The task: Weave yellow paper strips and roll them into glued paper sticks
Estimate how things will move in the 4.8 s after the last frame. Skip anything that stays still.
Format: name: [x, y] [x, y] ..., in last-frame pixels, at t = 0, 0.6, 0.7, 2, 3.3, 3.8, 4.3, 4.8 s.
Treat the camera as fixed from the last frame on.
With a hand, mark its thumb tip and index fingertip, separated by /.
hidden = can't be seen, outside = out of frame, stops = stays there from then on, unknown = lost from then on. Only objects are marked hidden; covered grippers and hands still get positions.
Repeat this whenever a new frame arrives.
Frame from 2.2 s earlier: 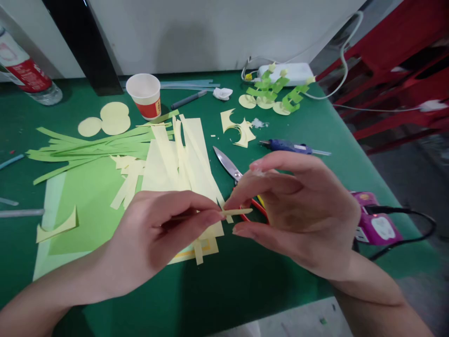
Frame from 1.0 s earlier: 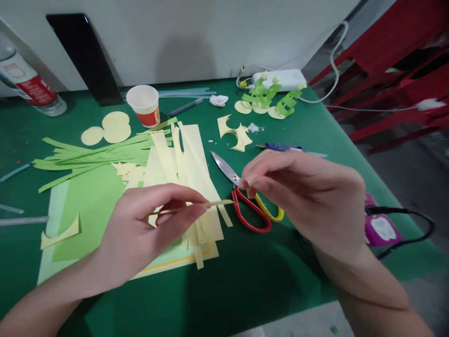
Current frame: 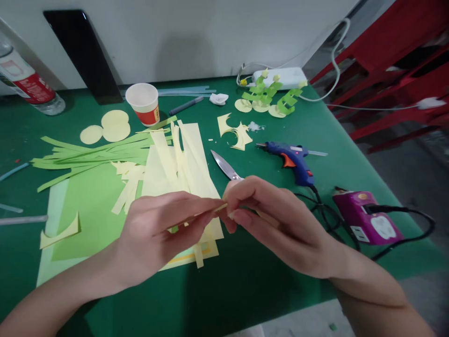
thin rolled yellow paper stick: [209, 213] [190, 196] [191, 195] [193, 194] [195, 196] [201, 191] [202, 225] [199, 213]
left hand: [206, 218]/[232, 212] [202, 181]/[204, 183] [202, 183]/[204, 185] [202, 181]/[205, 184] [205, 187]/[205, 189] [203, 183]/[206, 185] [197, 212]/[202, 214] [197, 200]/[208, 209]
right hand: [233, 215]/[235, 220] [246, 136]/[259, 151] [249, 128]/[265, 147] [273, 124]/[283, 127] [267, 126]/[260, 125] [231, 154]/[226, 161] [201, 235]/[192, 252] [199, 231]/[187, 239]

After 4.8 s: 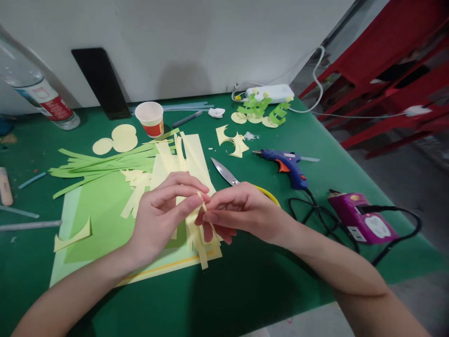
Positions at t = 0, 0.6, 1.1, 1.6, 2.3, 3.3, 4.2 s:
thin rolled yellow paper stick: [204, 206] [218, 192] [230, 180] [203, 193] [204, 199] [202, 208] [220, 213]
left hand: [202, 196]/[212, 201] [204, 195]/[218, 202] [196, 188]/[209, 181] [201, 194]/[204, 195] [201, 200]/[203, 205] [196, 198]/[191, 218] [213, 214]/[215, 221]
right hand: [205, 221]/[195, 229] [196, 215]/[202, 217] [230, 183]/[231, 181] [205, 212]/[203, 202] [202, 218]/[204, 214] [207, 218]/[208, 223] [227, 215]/[221, 226]

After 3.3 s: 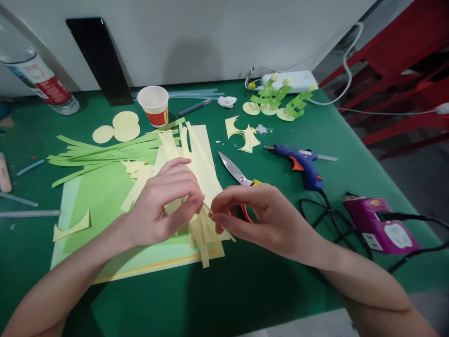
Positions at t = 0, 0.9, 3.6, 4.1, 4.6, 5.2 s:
thin rolled yellow paper stick: [210, 211] [231, 216] [149, 133] [155, 130] stops
wide pale yellow paper strip: [132, 193] [132, 193] [132, 193] [132, 193] [130, 198] [219, 233]
left hand: [202, 197]/[195, 220] [220, 216]/[222, 223] [139, 144]/[145, 143] [142, 188]/[131, 193] [144, 186]/[133, 197] [219, 217]/[196, 227]
right hand: [213, 220]/[214, 225] [237, 218]/[229, 230] unknown

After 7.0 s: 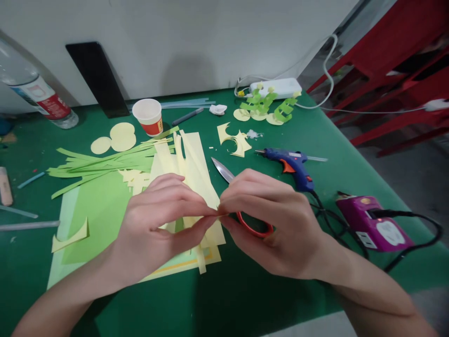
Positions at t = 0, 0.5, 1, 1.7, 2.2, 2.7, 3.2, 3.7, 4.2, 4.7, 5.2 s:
wide pale yellow paper strip: [216, 216] [216, 221] [219, 218] [219, 218] [218, 223] [217, 217] [217, 224] [227, 224] [233, 228] [225, 255] [231, 228]
left hand: [214, 217]/[220, 222] [217, 220]/[215, 225] [211, 217]/[216, 224] [213, 218]/[221, 221] [216, 223]/[214, 225] [212, 218]/[215, 221] [215, 225]/[207, 229] [219, 219]/[224, 221] [211, 212]/[211, 213] [220, 232]/[210, 234] [206, 209]/[216, 212]
right hand: [225, 217]/[219, 222] [224, 217]/[221, 225] [230, 215]/[226, 223] [224, 218]/[223, 224] [224, 219]/[221, 227] [223, 216]/[219, 222] [224, 222]/[221, 228] [228, 212]/[228, 220] [231, 215]/[228, 219] [214, 224]/[213, 227] [219, 216]/[222, 216]

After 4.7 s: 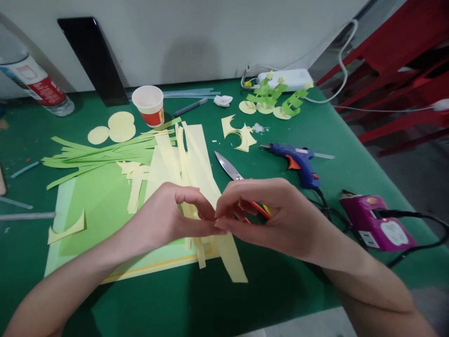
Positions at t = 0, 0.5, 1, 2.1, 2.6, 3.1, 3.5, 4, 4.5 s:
wide pale yellow paper strip: [230, 253] [237, 225] [221, 211] [214, 223] [213, 220] [217, 231] [220, 243] [223, 256] [212, 249]
left hand: [224, 228]/[213, 230] [210, 204]/[221, 207] [215, 211]/[216, 215] [215, 212]/[212, 212] [208, 203]/[210, 207] [215, 214]/[216, 215] [218, 220]/[219, 222] [214, 211]/[226, 213] [219, 217]/[217, 217]
right hand: [219, 220]/[218, 223] [225, 212]/[227, 212] [226, 215]/[227, 221] [218, 206]/[216, 214] [212, 199]/[212, 205] [227, 210]/[219, 209] [219, 210]/[217, 216] [223, 202]/[220, 209] [221, 216]/[220, 214]

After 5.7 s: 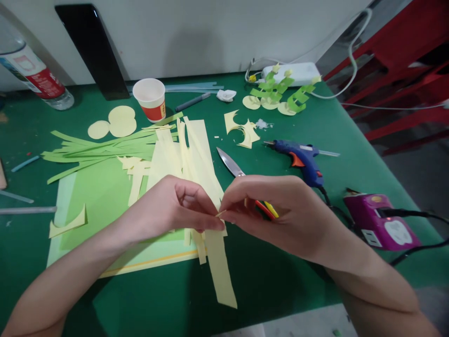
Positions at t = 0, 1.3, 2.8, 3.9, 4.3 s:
wide pale yellow paper strip: [220, 262] [225, 254] [225, 257] [226, 241] [223, 239]
left hand: [223, 232]/[222, 227] [227, 222]/[227, 229] [230, 232]/[231, 231] [232, 227]/[236, 230] [229, 225]/[234, 233]
right hand: [222, 215]/[223, 222] [225, 216]/[222, 216] [229, 223]/[233, 223] [231, 217]/[231, 222] [232, 222]/[233, 222]

